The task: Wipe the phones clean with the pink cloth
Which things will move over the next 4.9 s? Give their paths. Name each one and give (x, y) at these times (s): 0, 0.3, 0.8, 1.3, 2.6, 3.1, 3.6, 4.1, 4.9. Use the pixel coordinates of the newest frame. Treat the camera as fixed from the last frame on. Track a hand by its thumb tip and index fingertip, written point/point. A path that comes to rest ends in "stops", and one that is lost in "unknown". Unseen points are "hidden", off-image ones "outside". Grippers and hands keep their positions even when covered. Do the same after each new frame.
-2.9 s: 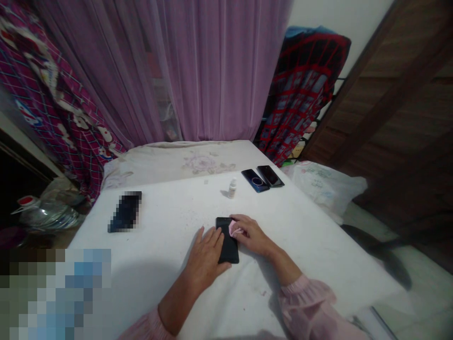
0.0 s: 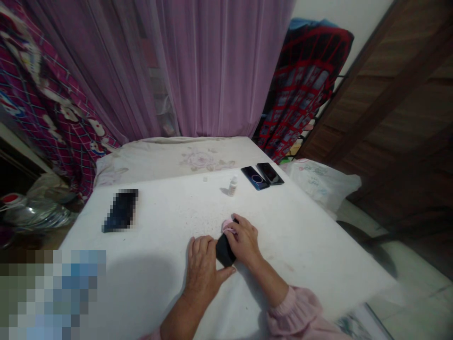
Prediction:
small pink cloth: (228, 227) (237, 215) (230, 224) (231, 222) (227, 229) (222, 229) (232, 222) (235, 221) (231, 238)
left hand: (229, 262)/(220, 244) (230, 262)/(220, 243) (228, 263)/(218, 243) (227, 262)/(217, 242) (221, 254)/(216, 235) (224, 255)/(216, 235) (218, 258)/(215, 236) (219, 254)/(216, 234) (220, 253)/(213, 233)
right hand: (228, 231)/(224, 229) (238, 218)/(233, 217) (232, 229)/(227, 226) (232, 227)/(228, 226) (227, 229)/(222, 229) (223, 230)/(218, 230) (232, 221)/(227, 222) (236, 221)/(231, 222) (234, 240)/(226, 238)

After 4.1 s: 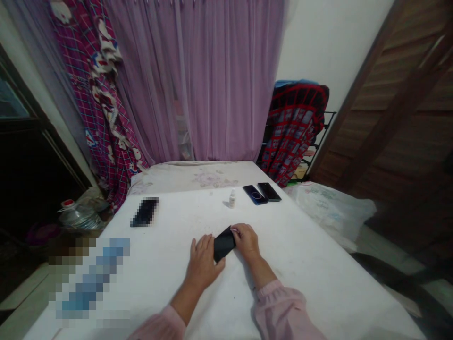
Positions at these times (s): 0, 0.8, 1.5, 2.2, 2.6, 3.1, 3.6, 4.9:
small pink cloth: (234, 230) (228, 243) (243, 242) (241, 237) (236, 229) (233, 225) (239, 233) (222, 222)
left hand: (217, 258)/(215, 239) (218, 258)/(214, 239) (223, 260)/(217, 237) (224, 254)/(221, 231) (225, 253)/(221, 232) (226, 253)/(222, 232) (210, 249)/(208, 231) (211, 247)/(207, 231)
right hand: (234, 230)/(230, 231) (230, 245)/(224, 243) (243, 241)/(238, 239) (240, 234)/(236, 235) (235, 228)/(230, 228) (233, 224)/(229, 225) (237, 233)/(233, 234) (221, 221)/(217, 222)

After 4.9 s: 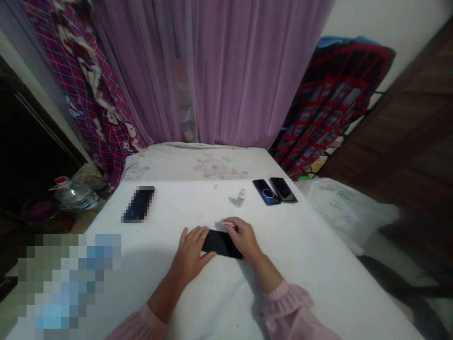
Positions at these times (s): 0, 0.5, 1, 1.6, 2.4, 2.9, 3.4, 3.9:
black smartphone: (222, 243) (221, 248) (219, 252) (220, 251) (220, 241) (220, 232) stops
small pink cloth: (228, 224) (236, 228) (223, 234) (227, 229) (228, 233) (239, 228) (229, 231) (235, 227)
left hand: (213, 250)/(209, 231) (222, 265)/(212, 241) (222, 268)/(216, 237) (221, 265)/(216, 236) (222, 253)/(218, 228) (215, 244)/(213, 222) (215, 247)/(214, 223) (216, 248)/(214, 223)
right hand: (226, 224)/(222, 223) (235, 227)/(231, 225) (224, 235)/(218, 232) (227, 228)/(221, 226) (228, 233)/(222, 230) (241, 227)/(236, 224) (230, 234)/(223, 230) (236, 228)/(229, 225)

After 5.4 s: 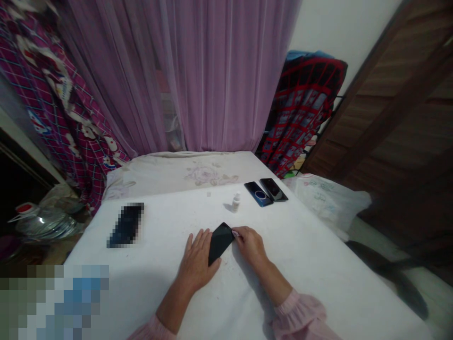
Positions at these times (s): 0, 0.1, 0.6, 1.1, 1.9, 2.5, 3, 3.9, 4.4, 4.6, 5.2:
small pink cloth: (236, 233) (232, 229) (234, 232) (224, 223) (223, 235) (244, 231) (230, 236) (224, 230) (223, 232) (228, 235) (228, 232)
left hand: (215, 258)/(213, 233) (216, 258)/(213, 234) (215, 257)/(212, 233) (215, 259)/(214, 234) (210, 252)/(204, 231) (212, 252)/(204, 235) (216, 261)/(219, 244) stops
right hand: (236, 233)/(228, 231) (232, 229)/(225, 228) (233, 231)/(226, 229) (225, 223)/(218, 222) (221, 235)/(215, 237) (244, 233)/(239, 229) (230, 235)/(225, 230) (224, 230)/(220, 229) (224, 232)/(219, 230) (227, 236)/(222, 234) (229, 231)/(224, 229)

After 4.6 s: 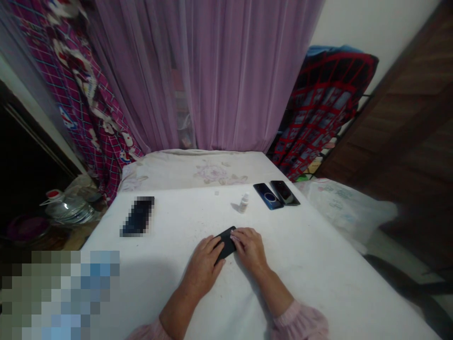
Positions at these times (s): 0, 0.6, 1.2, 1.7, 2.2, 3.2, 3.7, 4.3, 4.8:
right hand: (233, 236)/(228, 234) (235, 231)/(230, 229) (234, 230)/(229, 227) (238, 236)/(232, 233) (238, 235)/(233, 232) (234, 243)/(229, 239) (234, 245)/(228, 242) (236, 245)/(230, 242) (242, 240)/(237, 236)

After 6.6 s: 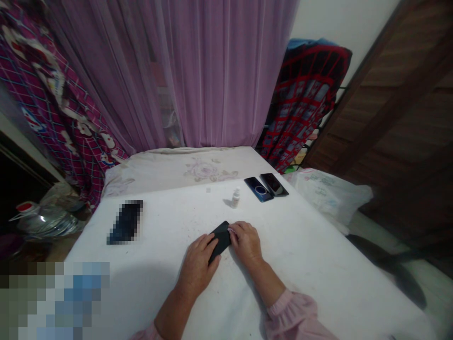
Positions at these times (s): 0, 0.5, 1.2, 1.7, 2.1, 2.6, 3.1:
small pink cloth: (231, 230) (228, 226) (227, 222) (225, 221) (221, 225) (222, 228) (228, 229)
right hand: (232, 230)/(228, 228) (228, 227)/(224, 225) (228, 223)/(224, 222) (227, 222)/(224, 222) (222, 225)/(218, 225) (224, 228)/(219, 227) (229, 230)/(224, 229)

